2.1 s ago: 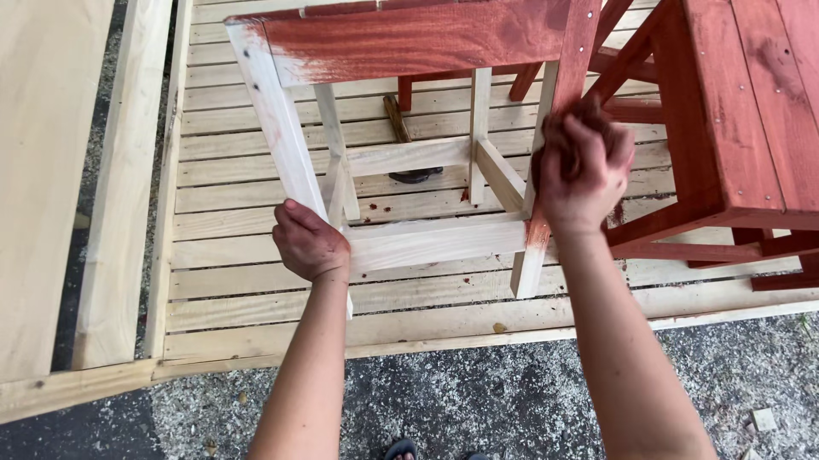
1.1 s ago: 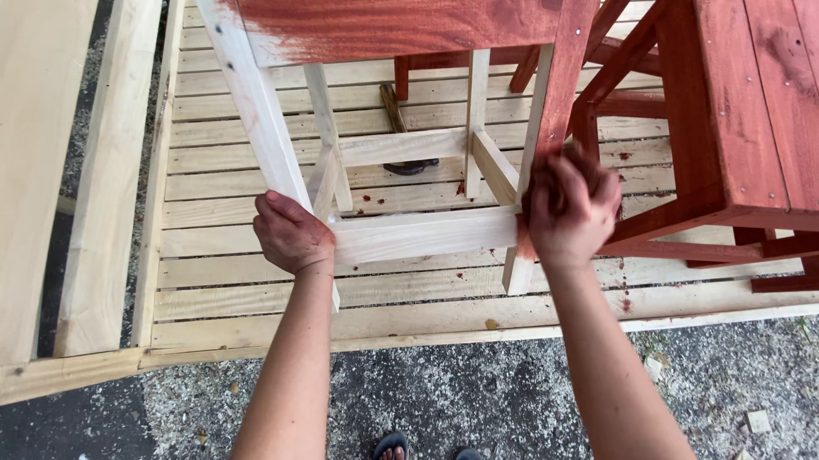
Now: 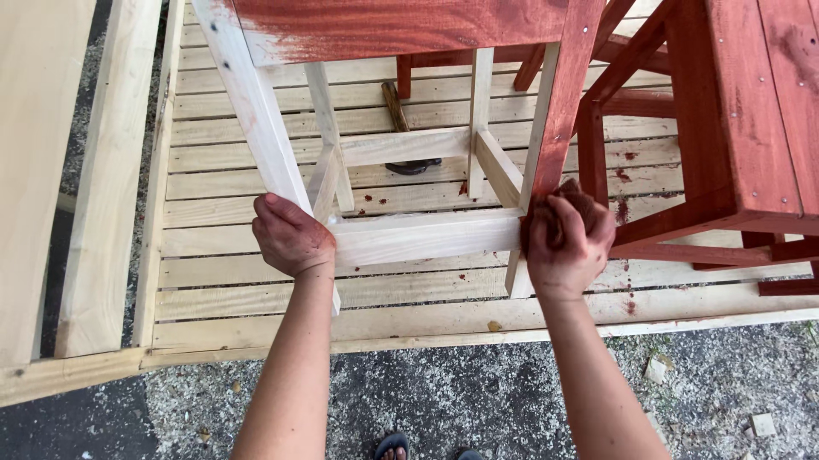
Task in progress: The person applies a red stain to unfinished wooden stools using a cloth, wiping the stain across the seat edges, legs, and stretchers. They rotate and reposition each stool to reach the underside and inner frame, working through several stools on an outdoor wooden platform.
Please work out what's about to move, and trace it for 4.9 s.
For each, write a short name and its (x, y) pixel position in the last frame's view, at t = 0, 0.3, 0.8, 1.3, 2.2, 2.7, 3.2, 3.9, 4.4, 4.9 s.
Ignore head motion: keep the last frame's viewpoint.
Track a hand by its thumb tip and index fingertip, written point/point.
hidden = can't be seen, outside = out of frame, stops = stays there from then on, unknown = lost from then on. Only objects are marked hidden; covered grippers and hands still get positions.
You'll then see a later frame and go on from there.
partly stained wooden stool: (404, 123) (406, 126) (406, 123) (413, 123) (413, 130) (420, 127) (432, 136) (440, 120) stops
red stain-soaked cloth: (563, 215) (594, 113) (587, 145) (603, 123) outside (604, 124) (565, 272) (602, 153) (579, 271) (608, 178)
left hand: (271, 194)/(278, 201) (272, 200)/(280, 205) (276, 195)/(280, 200) (240, 120)/(261, 124) (261, 136)/(277, 149) (271, 132)/(276, 141) (298, 172)/(278, 160) (325, 175)/(311, 172) stops
right hand: (543, 210)/(553, 196) (572, 123)/(580, 100) (567, 148)/(575, 123) (570, 129)/(580, 120) (599, 1)/outside (584, 116)/(595, 100) (553, 270)/(564, 262) (588, 141)/(600, 121) (564, 268)/(573, 252) (584, 178)/(597, 158)

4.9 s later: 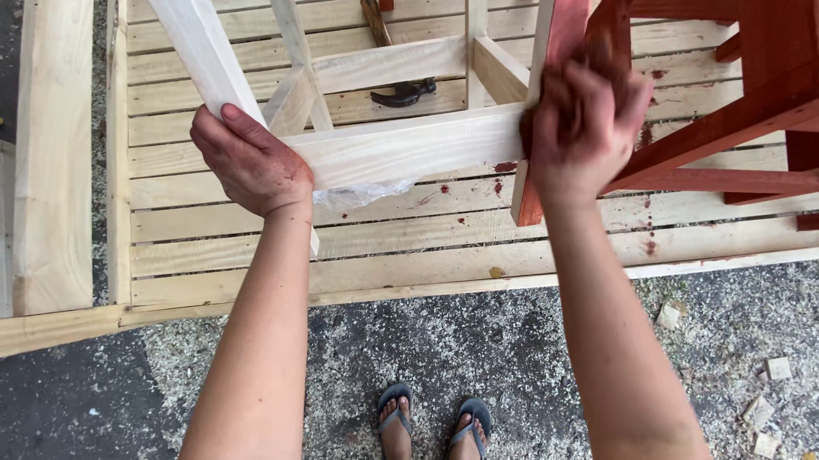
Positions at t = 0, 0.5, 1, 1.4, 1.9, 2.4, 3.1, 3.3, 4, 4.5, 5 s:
partly stained wooden stool: (381, 36) (379, 27) (355, 6) outside (380, 1) outside (399, 10) outside outside outside outside
red stain-soaked cloth: (582, 96) (566, 200) outside outside (595, 31) (551, 216) outside outside outside outside outside
left hand: (225, 106)/(218, 106) (228, 108)/(221, 111) (199, 28)/(202, 43) (217, 52)/(207, 54) (199, 36)/(200, 48) (193, 17)/(197, 33) outside outside/(250, 8) (217, 3)/(266, 14) outside/(261, 18) outside/(278, 15)
right hand: (554, 98)/(568, 68) (546, 196)/(557, 182) outside outside (566, 50)/(583, 13) (533, 220)/(544, 204) outside outside outside outside outside

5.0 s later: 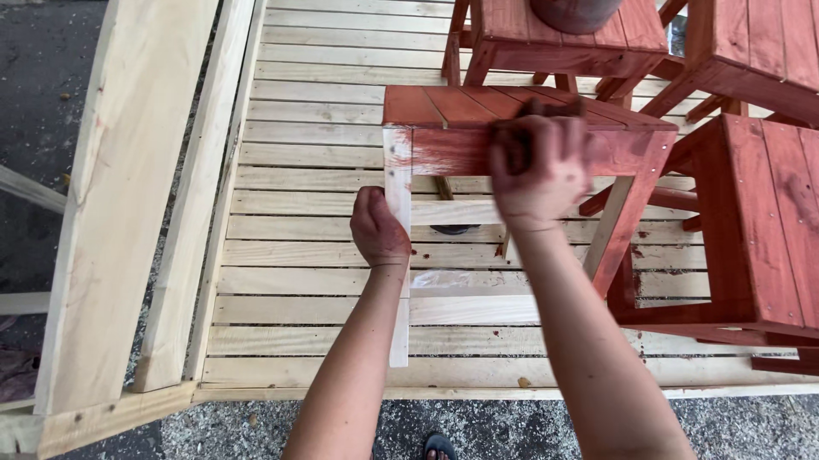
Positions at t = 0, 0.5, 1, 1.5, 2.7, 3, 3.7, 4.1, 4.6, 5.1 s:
red stain-soaked cloth: (531, 138) (414, 137) (409, 260) (399, 105) (405, 105) (397, 202) (420, 251) (437, 221) (442, 200) (383, 117)
left hand: (374, 192)/(386, 200) (362, 203)/(363, 201) (331, 204)/(335, 204) (315, 167)/(319, 170) (302, 166)/(307, 167) (309, 172)/(313, 172) (413, 230)/(400, 200) (437, 200)/(426, 161) (450, 199)/(423, 174) (429, 112)/(389, 91)
right hand: (506, 137)/(522, 127) (366, 151)/(375, 137) (380, 271)/(378, 260) (363, 97)/(370, 64) (368, 122)/(374, 101) (370, 220)/(363, 211) (452, 213)/(448, 193) (481, 233)/(478, 205) (504, 208)/(481, 199) (503, 211)/(502, 207)

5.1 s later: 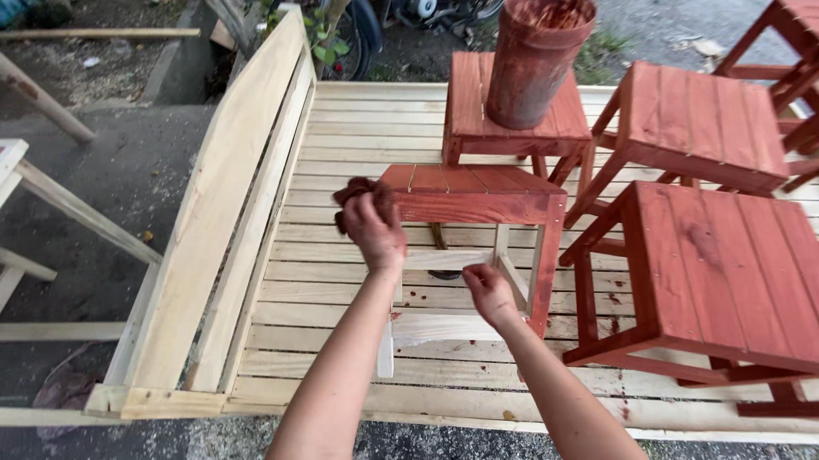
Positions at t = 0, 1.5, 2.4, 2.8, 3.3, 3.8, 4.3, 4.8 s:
red stain-soaked cloth: (363, 204) (411, 196) (375, 240) (385, 183) (372, 188) (390, 182) (377, 181) (381, 192)
left hand: (396, 201)/(368, 187) (434, 222)/(441, 201) (396, 241)/(390, 221) (405, 197)/(405, 178) (391, 194)/(403, 182) (420, 192)/(424, 176) (407, 186)/(398, 172) (391, 174)/(372, 167)
right hand: (464, 272)/(465, 268) (486, 304)/(499, 316) (481, 305)/(496, 316) (484, 303)/(499, 316) stops

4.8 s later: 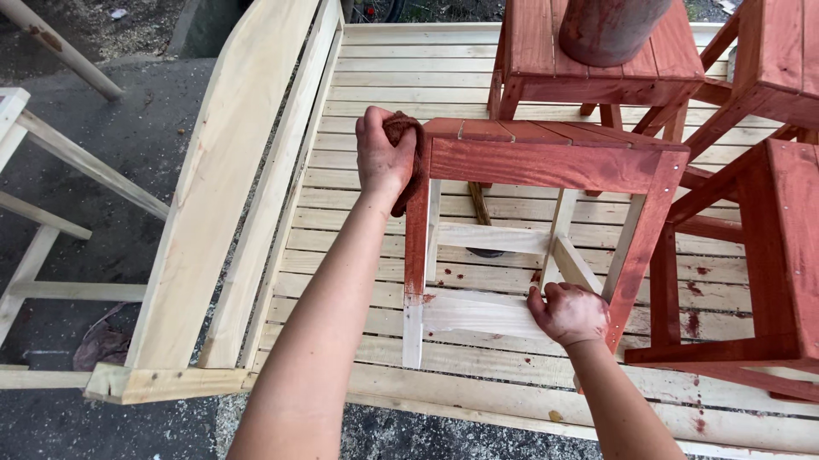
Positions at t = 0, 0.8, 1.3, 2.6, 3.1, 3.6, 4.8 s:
red stain-soaked cloth: (404, 151) (414, 161) (410, 158) (566, 166) (465, 163) (552, 171) (594, 176)
left hand: (417, 128)/(392, 118) (453, 164)/(458, 153) (446, 175)/(439, 157) (623, 176)/(654, 144) (486, 167)/(479, 114) (626, 177)/(628, 139) (661, 182)/(661, 169)
right hand: (534, 289)/(550, 305) (538, 291)/(553, 306) (536, 290)/(549, 304) (542, 292)/(555, 289) (540, 283)/(552, 297) (534, 294)/(547, 300) (534, 294)/(546, 296)

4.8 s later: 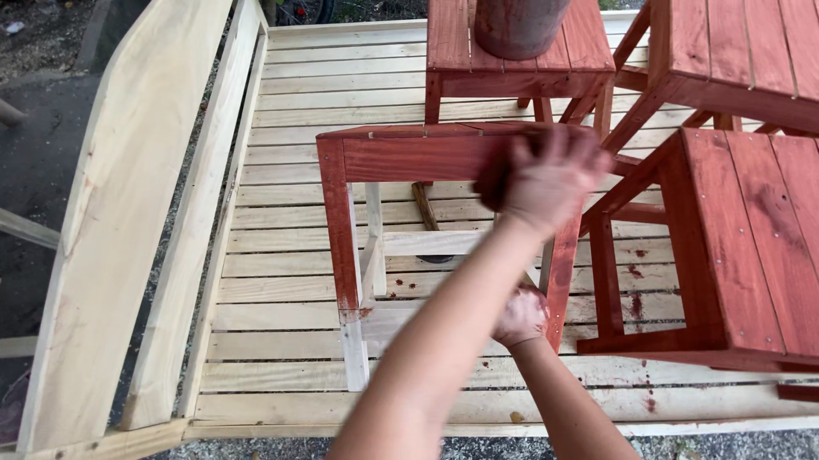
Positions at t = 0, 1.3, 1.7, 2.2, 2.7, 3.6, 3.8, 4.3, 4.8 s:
partly stained wooden stool: (454, 236) (475, 205) (473, 185) (482, 191) (477, 196) (468, 199) (470, 200) (466, 190) (468, 180)
red stain-soaked cloth: (518, 169) (363, 272) (370, 347) (358, 235) (363, 343) (349, 131) (349, 163) (370, 340) (346, 289)
left hand: (581, 169)/(579, 156) (354, 252)/(339, 248) (364, 326)/(348, 325) (383, 220)/(334, 203) (373, 332)/(350, 319) (347, 92)/(318, 76) (353, 147)/(327, 134) (370, 321)/(350, 312) (357, 280)/(336, 273)
right hand: (476, 293)/(488, 293) (493, 264)/(508, 272) (495, 246)/(507, 250) (494, 252)/(505, 261) (501, 252)/(511, 262) (488, 257)/(501, 269) (491, 256)/(503, 267) (504, 242)/(515, 255) (503, 232)/(514, 246)

